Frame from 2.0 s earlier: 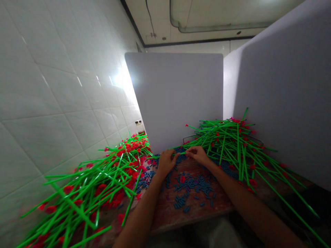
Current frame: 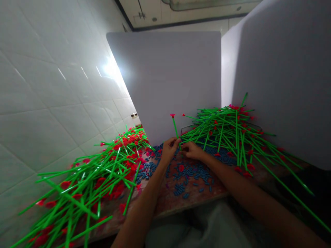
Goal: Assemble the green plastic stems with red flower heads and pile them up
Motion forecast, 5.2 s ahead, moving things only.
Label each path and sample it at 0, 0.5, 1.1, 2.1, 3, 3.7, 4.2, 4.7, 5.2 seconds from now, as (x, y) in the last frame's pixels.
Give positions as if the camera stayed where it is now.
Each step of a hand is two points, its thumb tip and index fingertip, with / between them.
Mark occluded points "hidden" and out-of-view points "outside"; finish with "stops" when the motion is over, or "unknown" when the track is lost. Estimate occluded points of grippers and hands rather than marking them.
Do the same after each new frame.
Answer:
green stem with red flower head: (176, 133) (176, 133) (176, 126) hidden hidden hidden hidden hidden hidden
left hand: (181, 140)/(180, 144) (181, 141)/(180, 147) (167, 136)/(170, 139) (163, 138)/(166, 141) (164, 138)/(167, 141) (152, 140)/(153, 139) (143, 150)/(139, 146) unknown
right hand: (180, 153)/(185, 155) (181, 153)/(185, 155) (180, 143)/(184, 147) (184, 137)/(183, 143) (183, 140)/(183, 146) (182, 145)/(182, 151) stops

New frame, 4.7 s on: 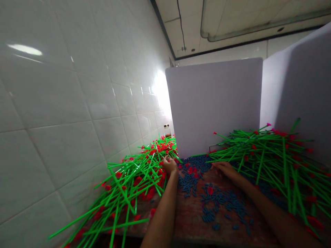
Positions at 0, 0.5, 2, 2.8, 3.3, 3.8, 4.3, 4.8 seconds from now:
green stem with red flower head: hidden (176, 151) (188, 164) (194, 162) (191, 163) stops
right hand: (213, 163)/(212, 169) (214, 165)/(213, 171) (214, 183)/(213, 181) (213, 162)/(213, 162) (212, 162)/(212, 162) (213, 161)/(212, 164) (212, 162)/(213, 167) (213, 160)/(214, 166)

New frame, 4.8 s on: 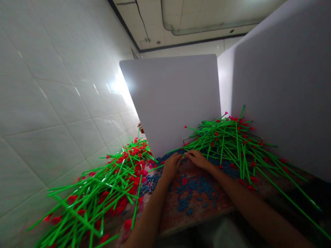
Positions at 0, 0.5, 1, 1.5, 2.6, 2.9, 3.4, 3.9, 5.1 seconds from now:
green stem with red flower head: (165, 164) (165, 163) (168, 152) (173, 147) (184, 143) (187, 144) (189, 145) (186, 145) (190, 144)
left hand: (184, 159)/(184, 158) (183, 162)/(185, 162) (176, 153)/(176, 149) (182, 153)/(183, 158) (190, 158)/(191, 163) (191, 163)/(189, 166) (174, 154)/(176, 161) (177, 156)/(176, 164) (168, 155)/(167, 163)
right hand: (185, 154)/(187, 160) (186, 157)/(191, 162) (187, 153)/(188, 159) (184, 153)/(184, 160) (184, 153)/(184, 156) (186, 146)/(186, 151) (183, 152)/(191, 160) (182, 153)/(189, 161) (185, 152)/(187, 161)

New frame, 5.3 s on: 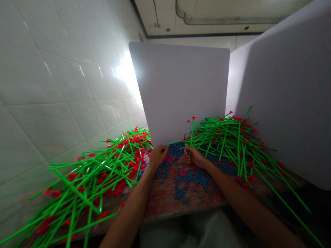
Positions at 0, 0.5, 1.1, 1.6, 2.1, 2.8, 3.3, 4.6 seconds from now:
green stem with red flower head: (191, 138) (192, 139) (196, 128) (193, 120) (192, 128) (190, 137) (189, 136) (182, 139)
right hand: (185, 144)/(187, 154) (185, 145)/(186, 154) (189, 130)/(190, 136) (190, 122)/(193, 130) unknown

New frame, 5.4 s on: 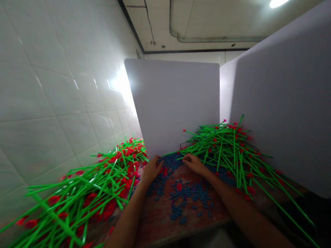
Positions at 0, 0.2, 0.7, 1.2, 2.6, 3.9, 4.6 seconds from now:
left hand: (164, 161)/(162, 160) (165, 165)/(163, 168) (154, 162)/(153, 163) (156, 164)/(156, 160) (166, 162)/(167, 160) (140, 154)/(138, 159) (145, 161)/(145, 159)
right hand: (184, 161)/(183, 160) (184, 165)/(182, 163) (183, 168)/(180, 167) (178, 172)/(173, 168) (179, 172)/(178, 172) (181, 163)/(181, 164) (181, 160)/(180, 154)

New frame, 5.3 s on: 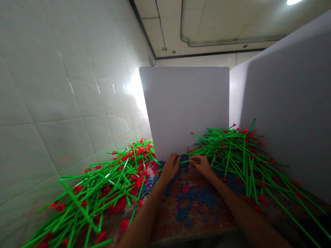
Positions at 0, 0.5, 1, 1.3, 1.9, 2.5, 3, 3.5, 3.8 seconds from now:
green stem with red flower head: (173, 165) (170, 165) (170, 166) (171, 166) (171, 158) (177, 147) (184, 150) (197, 149) (202, 151)
left hand: (179, 160)/(180, 157) (184, 161)/(185, 161) (187, 162)/(187, 162) (187, 162)/(188, 162) (185, 165)/(190, 162) (186, 167)/(191, 166) (194, 172)/(195, 171) (195, 171)/(199, 171) (181, 164)/(187, 165)
right hand: (189, 161)/(189, 160) (192, 157)/(193, 157) (192, 158)/(192, 158) (191, 160)/(191, 159) (191, 163)/(190, 163) (189, 168)/(191, 165) (194, 160)/(190, 152) (196, 150)/(197, 149) (199, 147)/(202, 157)

